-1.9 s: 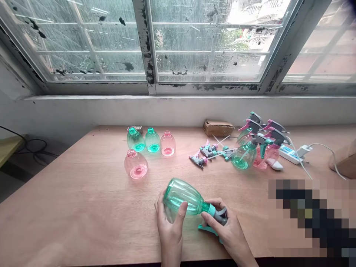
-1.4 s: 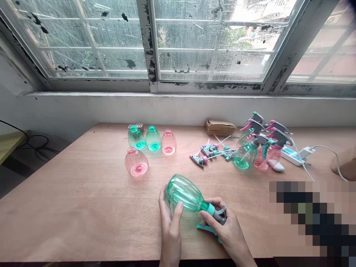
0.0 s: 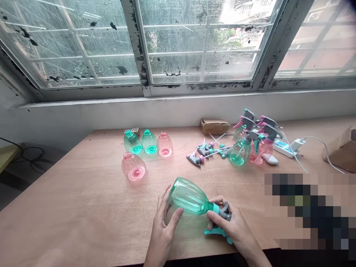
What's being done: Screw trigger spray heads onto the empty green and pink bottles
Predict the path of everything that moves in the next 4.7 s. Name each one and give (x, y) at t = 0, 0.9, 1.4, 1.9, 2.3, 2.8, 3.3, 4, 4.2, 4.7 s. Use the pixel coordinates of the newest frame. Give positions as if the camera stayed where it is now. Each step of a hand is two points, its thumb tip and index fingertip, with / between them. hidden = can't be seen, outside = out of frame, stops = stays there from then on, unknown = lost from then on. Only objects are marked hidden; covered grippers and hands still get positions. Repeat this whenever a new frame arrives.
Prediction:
left hand: (180, 205)/(174, 186) (186, 209)/(175, 187) (180, 204)/(176, 188) (182, 204)/(176, 186) (183, 207)/(176, 187) (185, 206)/(175, 185) (179, 201)/(173, 191) (179, 202)/(174, 191) (177, 201)/(175, 188) (181, 202)/(173, 187)

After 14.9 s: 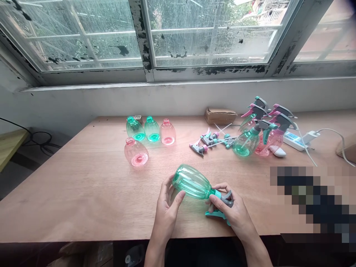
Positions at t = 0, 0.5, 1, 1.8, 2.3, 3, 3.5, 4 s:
green translucent bottle: (193, 182) (192, 184) (193, 183) (192, 184) (193, 183) (191, 192) (189, 208) outside
gray and teal trigger spray head: (226, 200) (225, 201) (226, 201) (226, 201) (226, 201) (226, 208) (228, 216) (219, 249)
left hand: (183, 190)/(176, 175) (186, 190)/(175, 172) (186, 191)/(176, 176) (185, 189)/(178, 173) (186, 191)/(180, 175) (181, 191)/(178, 173) (179, 197)/(181, 187) outside
right hand: (211, 194)/(213, 191) (210, 196)/(212, 193) (210, 195)/(212, 192) (210, 195)/(212, 191) (211, 195)/(213, 191) (224, 188)/(211, 197) (224, 192)/(211, 207) (209, 202)/(197, 227)

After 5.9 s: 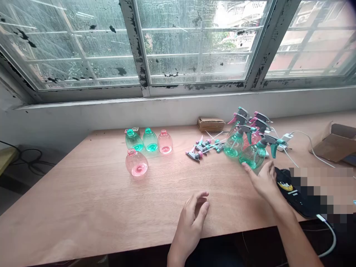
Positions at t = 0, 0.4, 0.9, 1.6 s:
pink translucent bottle: (137, 163) (137, 163) (137, 163) (148, 161)
gray and pink trigger spray head: (194, 156) (194, 156) (199, 169) (281, 190)
left hand: (209, 203)/(211, 195) (209, 203)/(213, 195) (188, 201)/(188, 191) (156, 167)/(144, 162)

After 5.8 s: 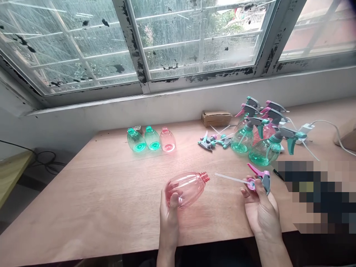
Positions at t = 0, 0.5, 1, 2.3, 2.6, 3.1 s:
pink translucent bottle: (186, 189) (193, 192) (192, 193) (189, 186) (189, 186) (189, 189)
gray and pink trigger spray head: (261, 182) (233, 187) (229, 190) (228, 195) stops
left hand: (172, 188)/(172, 180) (184, 191)/(175, 177) (190, 196)/(175, 177) (172, 190)/(173, 181) (176, 188)/(172, 183) (177, 187)/(173, 178)
right hand: (257, 178)/(256, 174) (218, 186)/(223, 182) (211, 192)/(211, 189) (207, 194)/(209, 189) stops

